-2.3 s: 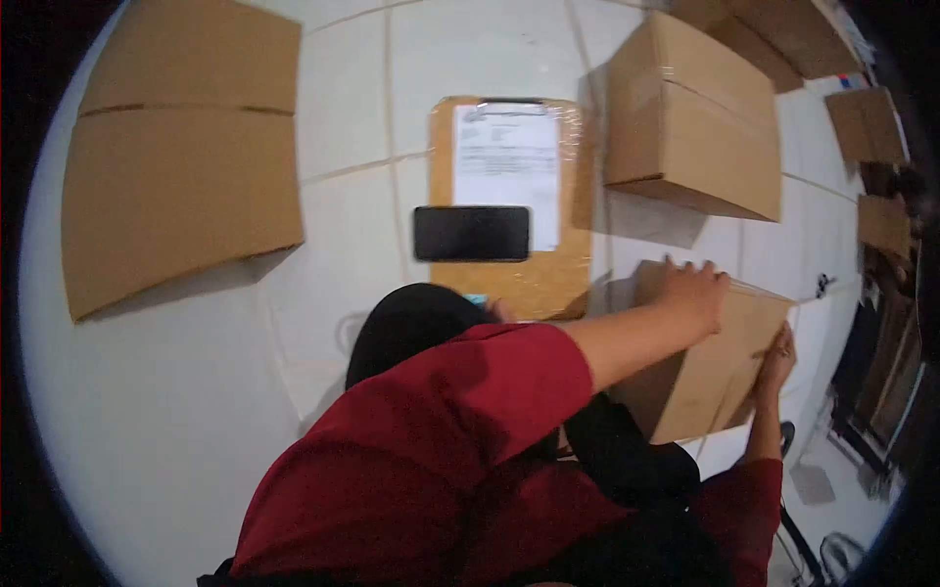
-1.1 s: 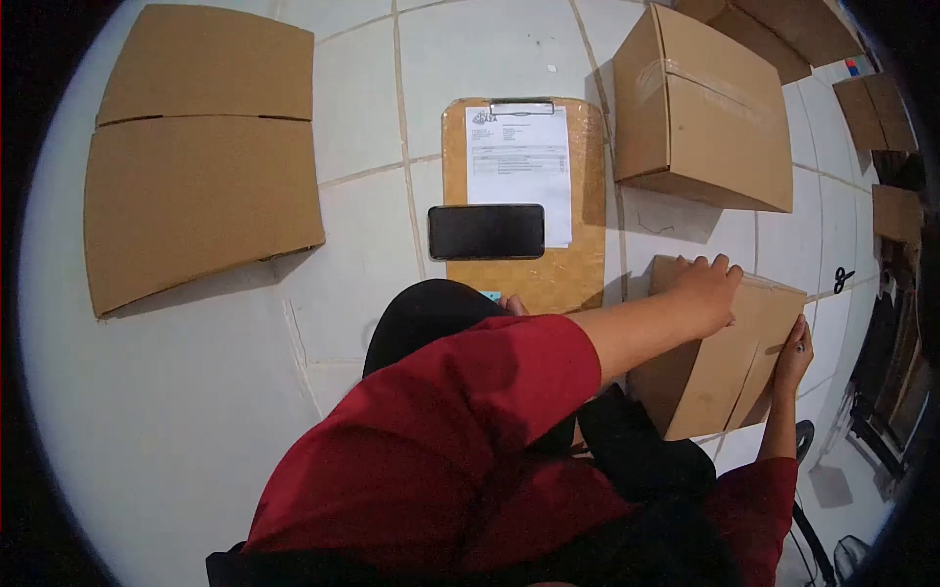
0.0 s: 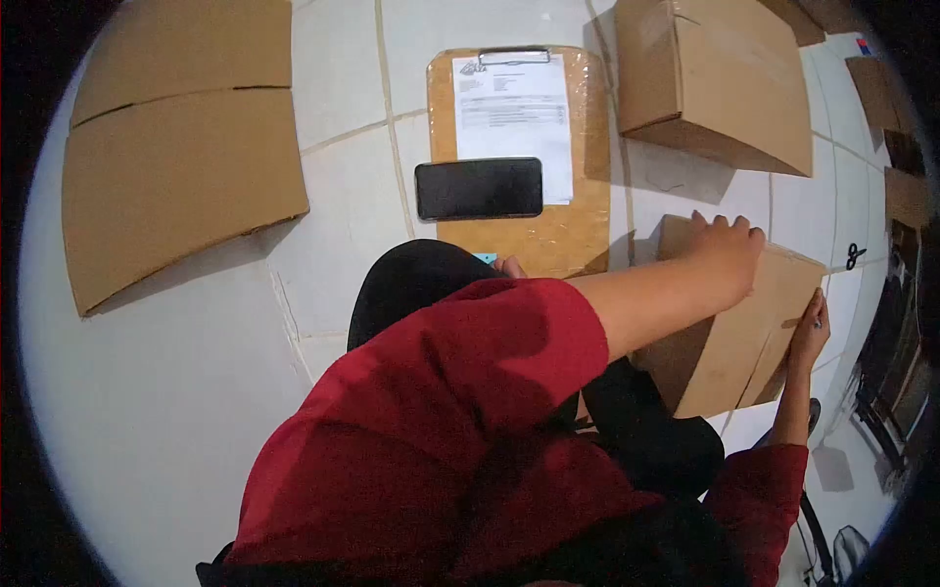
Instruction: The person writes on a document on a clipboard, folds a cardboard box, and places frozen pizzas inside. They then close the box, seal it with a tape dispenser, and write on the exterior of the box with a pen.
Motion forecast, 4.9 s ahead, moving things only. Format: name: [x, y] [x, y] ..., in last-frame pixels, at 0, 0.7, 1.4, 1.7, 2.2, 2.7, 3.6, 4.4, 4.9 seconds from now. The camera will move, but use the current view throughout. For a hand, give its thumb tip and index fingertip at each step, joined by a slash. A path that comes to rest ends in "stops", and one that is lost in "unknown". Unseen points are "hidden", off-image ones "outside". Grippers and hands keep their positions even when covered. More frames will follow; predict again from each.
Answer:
cardboard box with pizzas: [730, 320] [770, 394] [767, 409] [761, 402] [758, 394] [751, 361] [723, 411] [725, 414] [755, 385]
pen: [818, 320] [818, 440] [801, 370] [805, 374] [788, 433] [789, 414] [783, 378] [749, 396] [862, 302]
left hand: [745, 295]/[746, 242] [697, 345]/[694, 299] [674, 383]/[716, 331] [662, 382]/[714, 355] [680, 383]/[724, 360] [743, 395]/[757, 362] [636, 510]/[660, 481] [640, 464]/[684, 414] [637, 462]/[688, 412]
right hand: [817, 293]/[810, 287] [792, 342]/[791, 340] [747, 275]/[753, 283] [749, 287]/[747, 286] [769, 392]/[768, 384] [776, 354]/[800, 342] [761, 324]/[790, 302] [739, 333]/[759, 295] [829, 260]/[824, 239]

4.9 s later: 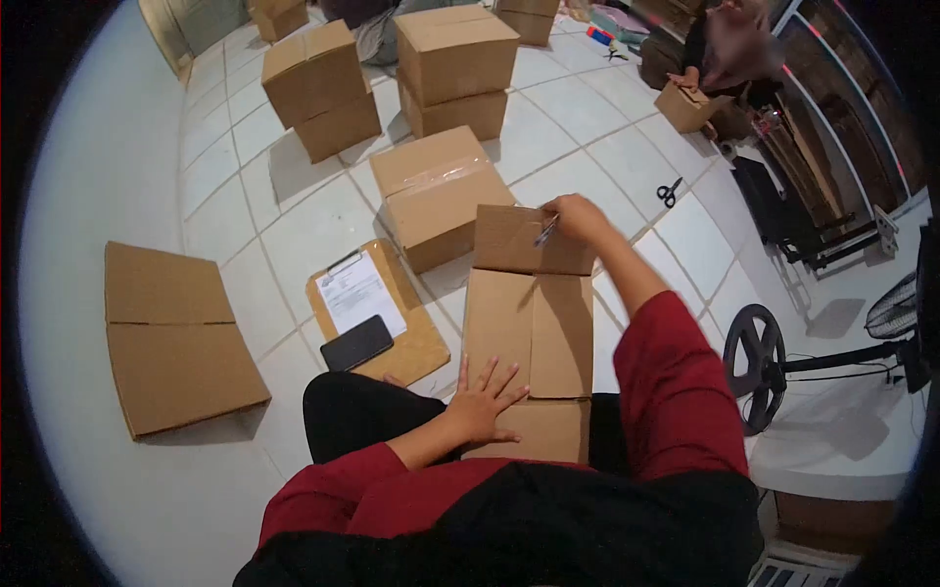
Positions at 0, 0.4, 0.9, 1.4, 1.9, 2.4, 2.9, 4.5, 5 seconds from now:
cardboard box with pizzas: [529, 335] [534, 341] [539, 341] [538, 353] [541, 348] [529, 348] [532, 339] stops
pen: [548, 229] [641, 274] [657, 424] [657, 424] hidden hidden hidden hidden hidden
wrapped frozen pizza: hidden hidden hidden hidden [548, 356] [523, 338] [537, 397] stops
left hand: [518, 439]/[526, 388] [555, 367]/[540, 332] [521, 316]/[514, 297] [508, 374]/[511, 355] [514, 382]/[506, 370] [451, 418]/[436, 380] outside [356, 465]/[360, 430] unknown
right hand: [555, 231]/[546, 224] [642, 271]/[644, 272] [548, 378]/[579, 325] [530, 394]/[542, 341] [590, 377]/[599, 357] [550, 353]/[565, 356] outside [744, 522]/[726, 516] unknown

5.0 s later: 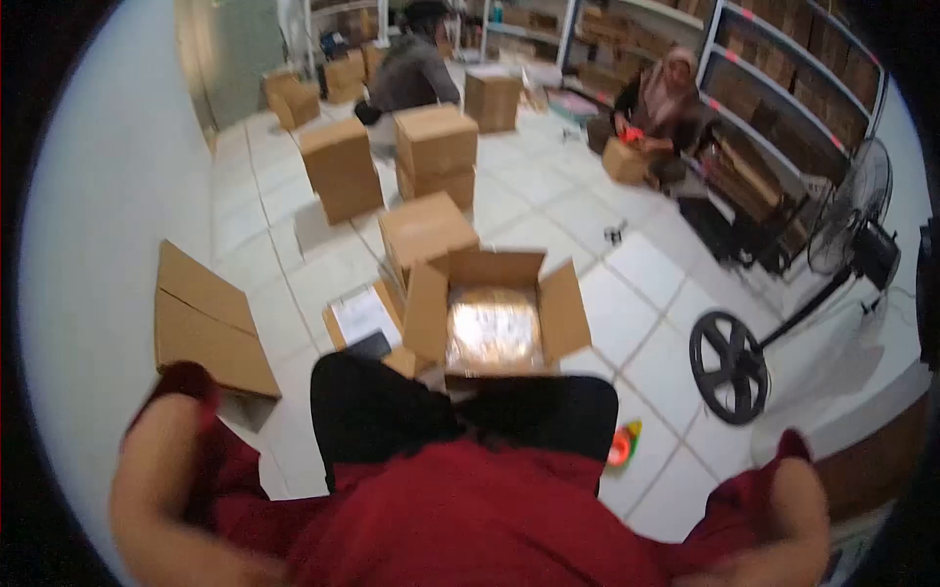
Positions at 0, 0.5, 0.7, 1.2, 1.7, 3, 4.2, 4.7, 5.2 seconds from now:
wrapped frozen pizza: [493, 326] [493, 326] [493, 326] [496, 333] [493, 327] [342, 406] [356, 413] stops
wrapped frozen pizza: hidden hidden hidden hidden hidden [486, 310] [495, 336] [491, 322] [435, 283]

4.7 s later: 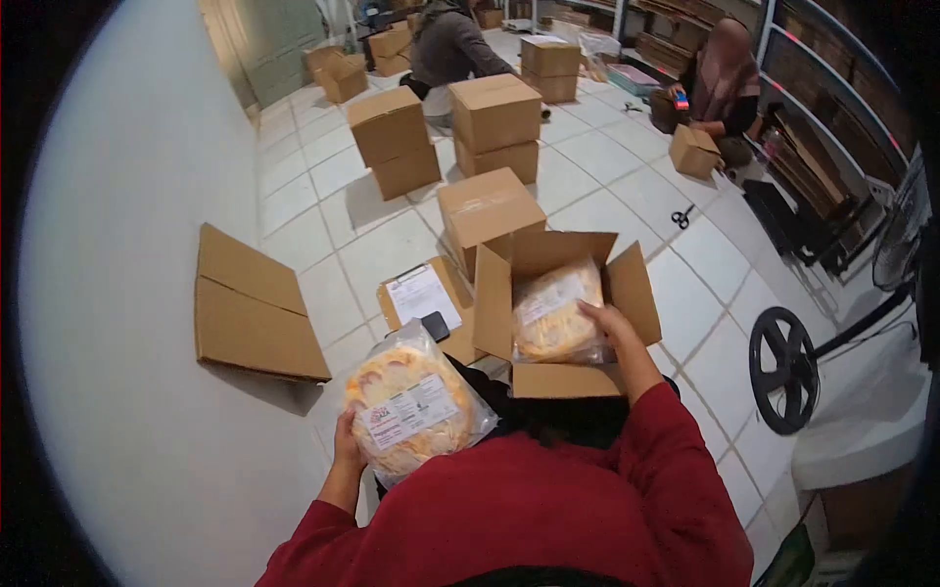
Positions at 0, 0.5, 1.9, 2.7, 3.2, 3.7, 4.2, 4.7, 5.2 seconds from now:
wrapped frozen pizza: [560, 311] [512, 279] [403, 406] hidden hidden hidden hidden hidden hidden
wrapped frozen pizza: hidden hidden [556, 314] [392, 411] [392, 409] [393, 406] [396, 409] [346, 422] hidden
wrapped frozen pizza: hidden hidden hidden [559, 332] [552, 333] [546, 334] [571, 303] [420, 371] [402, 409]
left hand: [348, 408]/[366, 401] [341, 409]/[363, 398] [332, 393]/[356, 391] [300, 404]/[334, 386] unknown
right hand: [579, 304]/[581, 312] [554, 295]/[559, 271] [570, 311]/[577, 309] [564, 266]/[575, 278] [573, 326]/[570, 332] [568, 318]/[567, 318] [578, 311]/[602, 288] [485, 366]/[484, 350] [462, 392]/[462, 369]

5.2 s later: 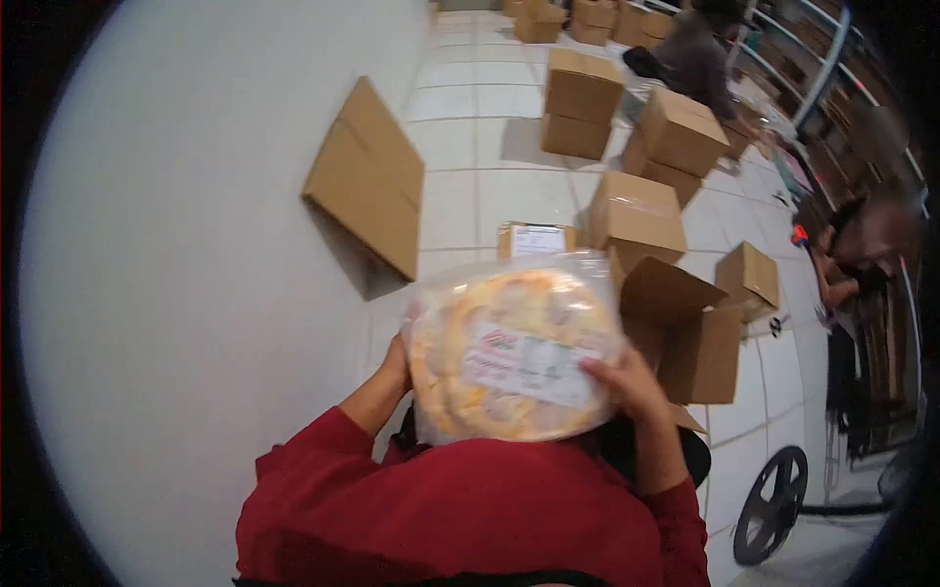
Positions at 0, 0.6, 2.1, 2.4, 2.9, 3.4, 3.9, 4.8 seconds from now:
wrapped frozen pizza: hidden hidden hidden hidden hidden [499, 355] [496, 351] [730, 333]
wrapped frozen pizza: hidden hidden [483, 354] [495, 349] [520, 344] [674, 341] [633, 344] [633, 344]
wrapped frozen pizza: [521, 352] [545, 356] [640, 347] [640, 347] [640, 347] hidden hidden hidden
left hand: [412, 309]/[443, 315] [415, 302]/[446, 300] [418, 293]/[456, 295] [411, 291]/[461, 300] [418, 305]/[433, 309] [434, 315]/[460, 327] [416, 335]/[442, 339] [468, 342]/[461, 316]
right hand: [585, 366]/[586, 344] [585, 377]/[575, 346] [642, 338]/[649, 334] [558, 364]/[574, 334] [579, 364]/[575, 337] [702, 347]/[698, 343] [553, 362]/[567, 343] [751, 353]/[755, 335]

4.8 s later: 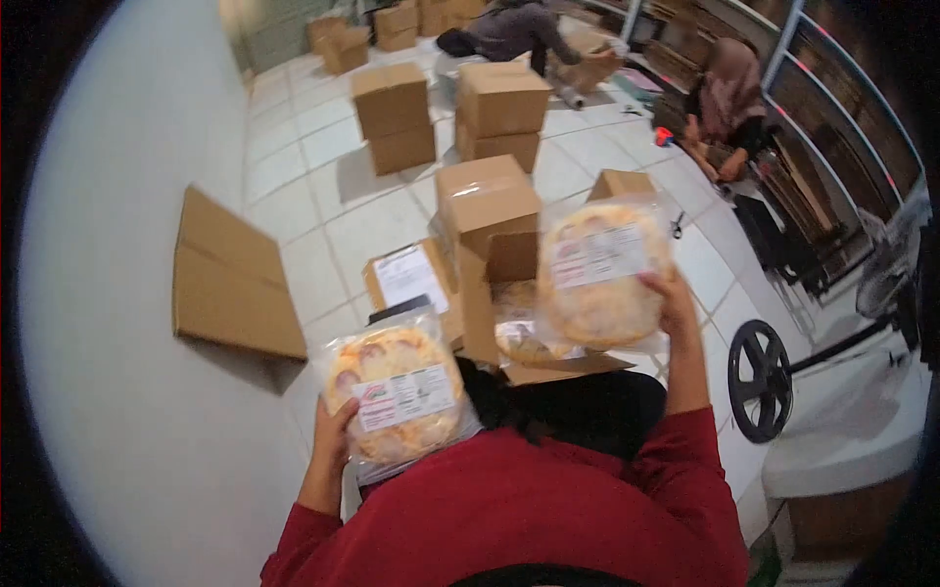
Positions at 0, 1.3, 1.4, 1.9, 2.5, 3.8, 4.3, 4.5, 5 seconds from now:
cardboard box with pizzas: [532, 308] [532, 308] [601, 291] [571, 299] [556, 298] [559, 289] [550, 284] stops
wrapped frozen pizza: [395, 393] [462, 289] [510, 294] [559, 308] hidden hidden hidden hidden hidden
wrapped frozen pizza: [604, 274] [551, 317] [551, 317] hidden hidden hidden hidden hidden hidden
orange and green tape dispenser: hidden hidden hidden hidden hidden [703, 364] [580, 276] [576, 275] [566, 273]
left hand: [356, 403]/[343, 380] [409, 287]/[406, 274] [467, 284]/[458, 273] [508, 304]/[502, 287] [558, 273]/[558, 261] [550, 308]/[556, 282] [539, 272]/[541, 269] [549, 262]/[555, 272] [495, 255]/[496, 258]
right hand: [640, 279]/[638, 258] [554, 275]/[562, 263] [603, 257]/[606, 247] [618, 323]/[602, 320] [586, 340]/[601, 314] [695, 379]/[710, 361] [580, 292]/[589, 257] [575, 295]/[583, 255] [582, 289]/[561, 263]

